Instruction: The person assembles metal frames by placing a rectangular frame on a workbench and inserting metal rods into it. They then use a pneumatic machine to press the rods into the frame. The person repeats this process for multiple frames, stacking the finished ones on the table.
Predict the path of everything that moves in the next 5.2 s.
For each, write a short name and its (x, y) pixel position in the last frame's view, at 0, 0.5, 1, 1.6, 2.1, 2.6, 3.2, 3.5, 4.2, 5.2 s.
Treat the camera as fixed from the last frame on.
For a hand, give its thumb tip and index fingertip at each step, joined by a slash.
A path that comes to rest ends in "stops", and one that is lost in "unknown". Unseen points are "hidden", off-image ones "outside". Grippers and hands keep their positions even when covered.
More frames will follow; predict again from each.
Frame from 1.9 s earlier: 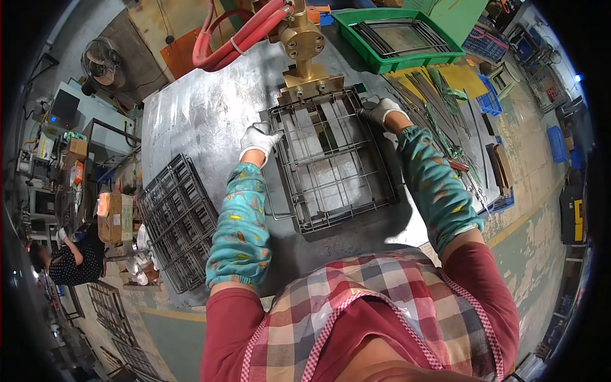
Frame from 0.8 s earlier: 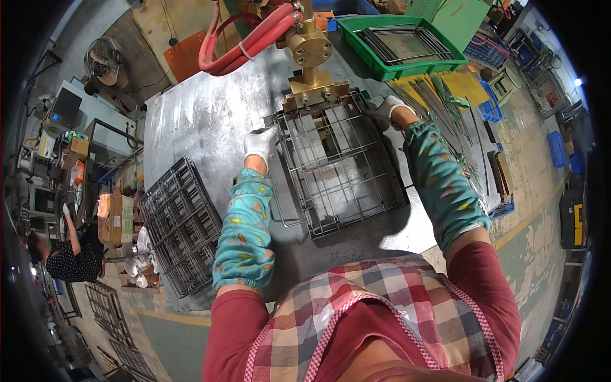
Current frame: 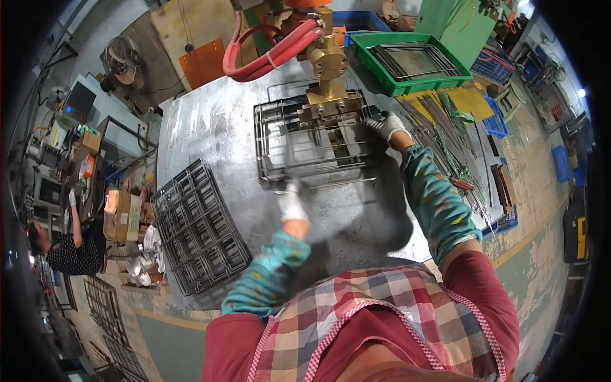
metal welding jig with side handles: (313, 138) (324, 157) (336, 160) (335, 161) (335, 161) (339, 161) (336, 160) (327, 149) (329, 166) (335, 162)
welded wire grid rack: (313, 138) (324, 157) (336, 160) (335, 161) (335, 161) (339, 159) (335, 159) (327, 149) (329, 164) (335, 161)
left hand: (295, 178)/(298, 177) (286, 142)/(250, 142) (306, 145)/(266, 141) (310, 148)/(269, 142) (311, 148)/(271, 143) (339, 164)/(309, 144) (309, 196)/(323, 192) (254, 134)/(263, 141) (283, 107)/(261, 103) (308, 145)/(266, 131)
right hand: (369, 124)/(382, 116) (379, 147)/(385, 134) (379, 128)/(386, 119) (364, 140)/(386, 128) (366, 140)/(387, 128) (372, 126)/(387, 118) (375, 103)/(374, 101) (392, 148)/(389, 151) (360, 170)/(359, 158) (361, 133)/(379, 114)

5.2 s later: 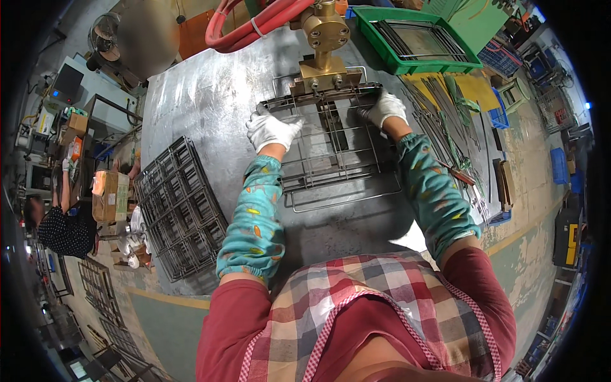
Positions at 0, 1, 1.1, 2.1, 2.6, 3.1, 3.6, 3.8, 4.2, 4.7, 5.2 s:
metal welding jig with side handles: (329, 141) (329, 140) (328, 140) (331, 137) (334, 148) (328, 133) (321, 174) (334, 188) (344, 183) (320, 182) (321, 170)
welded wire grid rack: (329, 139) (329, 138) (328, 139) (331, 135) (334, 146) (327, 129) (321, 171) (334, 186) (344, 181) (321, 180) (321, 168)
red-handled screwdriver: (455, 173) (455, 173) (455, 173) hidden hidden hidden hidden hidden (461, 179) (502, 186) (471, 222)
left hand: (300, 122)/(255, 105) (303, 122)/(257, 105) (303, 122)/(257, 105) (303, 203)/(319, 206) (302, 211)/(317, 215) (260, 160)/(282, 147) (245, 238)/(262, 231) (262, 259)/(280, 254) (324, 210)/(317, 196) (274, 126)/(263, 121) (251, 181)/(245, 193)
right hand: (359, 111)/(380, 93) (361, 113)/(386, 93) (360, 114)/(386, 93) (357, 64)/(355, 65) (357, 78)/(358, 78) (353, 87)/(352, 88) (347, 107)/(343, 101) (387, 126)/(385, 112) (437, 165)/(435, 161) (448, 161)/(450, 151) (443, 202)/(442, 178)

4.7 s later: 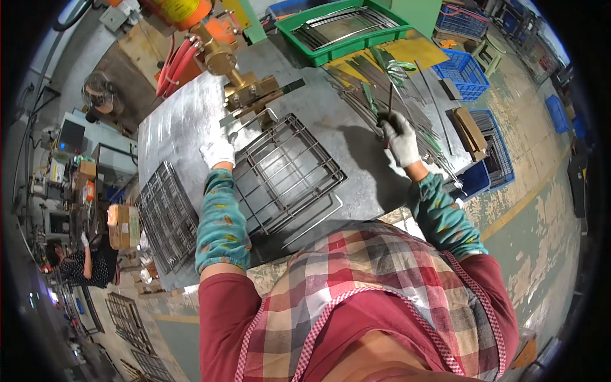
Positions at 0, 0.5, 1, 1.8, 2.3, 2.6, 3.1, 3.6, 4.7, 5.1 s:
metal welding jig with side handles: (282, 177) (278, 166) (278, 173) (276, 171) (276, 170) (277, 171) (280, 171) (294, 183) stops
welded wire grid rack: (282, 175) (277, 164) (278, 173) (276, 169) (276, 168) (277, 169) (280, 168) (295, 179) stops
red-handled screwdriver: (390, 113) (366, 147) (373, 172) (377, 199) (356, 191) (380, 199) (376, 212) (309, 133) (243, 131) (265, 141)
left hand: (231, 137)/(224, 135) (220, 185)/(220, 196) (231, 195)/(214, 197) (290, 148)/(277, 146) (291, 149)/(276, 148) (291, 151)/(279, 153) (302, 154)/(286, 155) (318, 171)/(303, 164) stops
right hand: (382, 124)/(382, 115) (382, 164)/(373, 141) (391, 170)/(388, 166) (391, 202)/(387, 194) (381, 187)/(389, 185) (390, 206)/(397, 198) (388, 221)/(391, 211) (325, 140)/(322, 125) (251, 120)/(251, 115) (274, 142)/(277, 135)

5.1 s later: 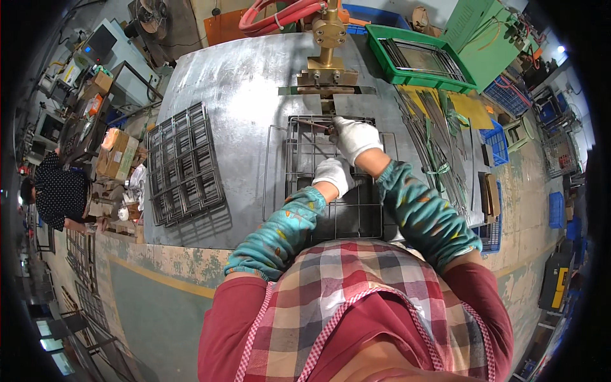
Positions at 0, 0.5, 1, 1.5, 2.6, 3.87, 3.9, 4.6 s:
welded wire grid rack: (333, 176) (335, 173) (347, 151) (183, 165) stops
red-handled screwdriver: (325, 127) (336, 141) (389, 135) (375, 131) (372, 139) (422, 174) stops
left hand: (360, 177)/(348, 163) (360, 179)/(346, 165) (367, 138)/(348, 131) (190, 147)/(182, 138) (198, 162)/(168, 163) (265, 157)/(269, 166) (264, 158)/(269, 167) (264, 168)/(269, 175)
right hand: (335, 133)/(339, 128) (340, 147)/(347, 142) (385, 143)/(395, 136) (386, 153)/(392, 145) (385, 159)/(389, 149) (439, 83)/(439, 83) (433, 77)/(433, 77) (400, 53)/(400, 53)

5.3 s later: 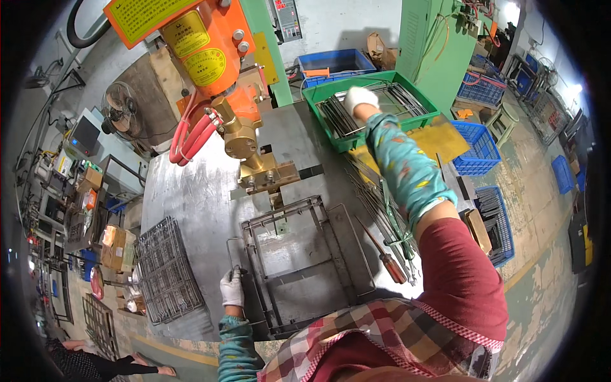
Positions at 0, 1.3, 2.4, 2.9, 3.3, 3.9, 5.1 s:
metal welding jig with side handles: (298, 267) (303, 259) (304, 257) (305, 255) (302, 261) (305, 259) (294, 261)
rectangular wire frame: (374, 107) (291, 272) (301, 259) (302, 260) (298, 264) (299, 263) (295, 260)
left hand: (237, 265)/(243, 269) (252, 259)/(248, 259) (258, 264)/(240, 262) (260, 267)/(240, 263) (293, 320)/(289, 306) (286, 312)/(289, 305) (254, 272)/(235, 259)
right hand: (353, 97)/(355, 97) (350, 308)/(351, 304) (345, 248)/(356, 206) (343, 240)/(349, 211) (336, 280)/(332, 262) (338, 303)/(337, 295) (341, 242)/(346, 219)

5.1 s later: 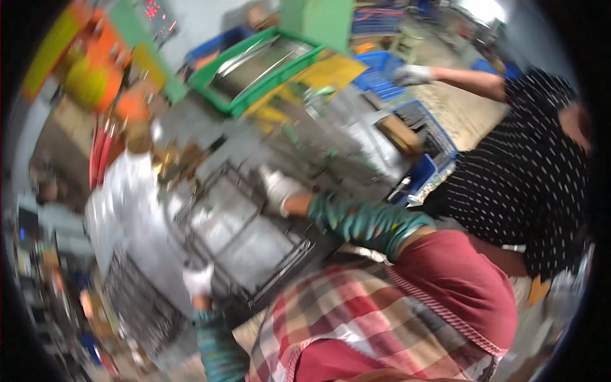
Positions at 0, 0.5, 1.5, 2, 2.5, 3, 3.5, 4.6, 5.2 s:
metal welding jig with side handles: (241, 232) (236, 231) (238, 231) (239, 230) (240, 231) (251, 223) (252, 227) (254, 234) (250, 235)
rectangular wire frame: (241, 230) (237, 229) (238, 229) (239, 228) (240, 229) (250, 221) (252, 225) (254, 231) (250, 233)
left hand: (212, 261)/(191, 258) (207, 259)/(188, 256) (208, 259)/(190, 256) (210, 258)/(193, 254) (214, 259)/(196, 254) (195, 224)/(172, 222) (198, 220)/(187, 217) (193, 211)/(185, 215) (191, 211)/(184, 215)
right hand: (273, 193)/(268, 170) (268, 202)/(266, 184) (267, 201)/(268, 185) (265, 202)/(266, 184) (250, 235)/(241, 220) (252, 155)/(256, 134) (254, 162)/(261, 156) (220, 173)/(220, 166) (216, 173)/(218, 166)

